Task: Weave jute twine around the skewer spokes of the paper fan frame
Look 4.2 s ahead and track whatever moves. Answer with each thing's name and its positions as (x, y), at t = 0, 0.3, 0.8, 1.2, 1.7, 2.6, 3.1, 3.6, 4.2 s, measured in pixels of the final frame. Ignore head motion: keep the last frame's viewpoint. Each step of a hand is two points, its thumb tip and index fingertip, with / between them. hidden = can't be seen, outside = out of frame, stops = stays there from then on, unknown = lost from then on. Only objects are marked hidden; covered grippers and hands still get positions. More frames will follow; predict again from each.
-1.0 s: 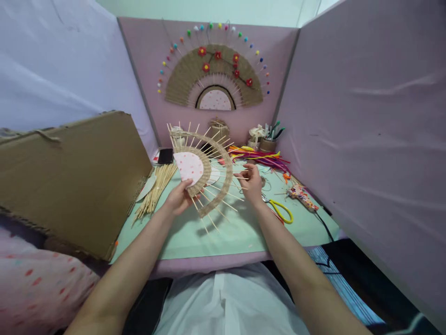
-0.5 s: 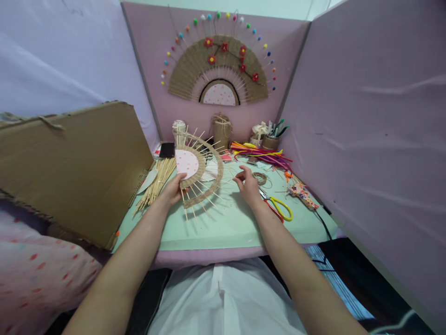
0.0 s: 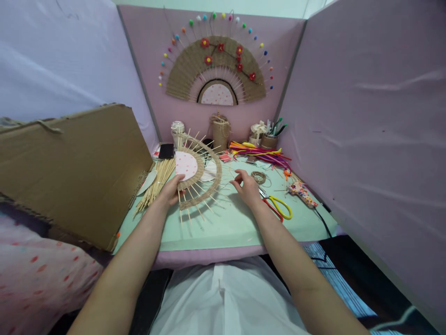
paper fan frame with skewer spokes: (197, 170) (200, 173) (207, 175) (201, 174) (201, 176) (208, 180) (204, 180) (204, 181) (212, 186)
jute twine strand: (232, 181) (232, 180) (234, 179) (236, 178) (235, 179) (239, 177) (241, 176) (244, 176) (246, 175)
left hand: (186, 176)/(188, 176) (186, 177)/(191, 177) (192, 180)/(199, 177) (187, 179)/(193, 179) (187, 180)/(191, 181) (191, 183)/(198, 182) (187, 182)/(192, 183) (185, 182)/(188, 182) (193, 188)/(200, 187)
right hand: (232, 180)/(234, 173) (233, 178)/(238, 178) (233, 177)/(236, 184) (236, 177)/(237, 180) (236, 177)/(240, 182) (238, 176)/(240, 181) (241, 175)/(243, 178) stops

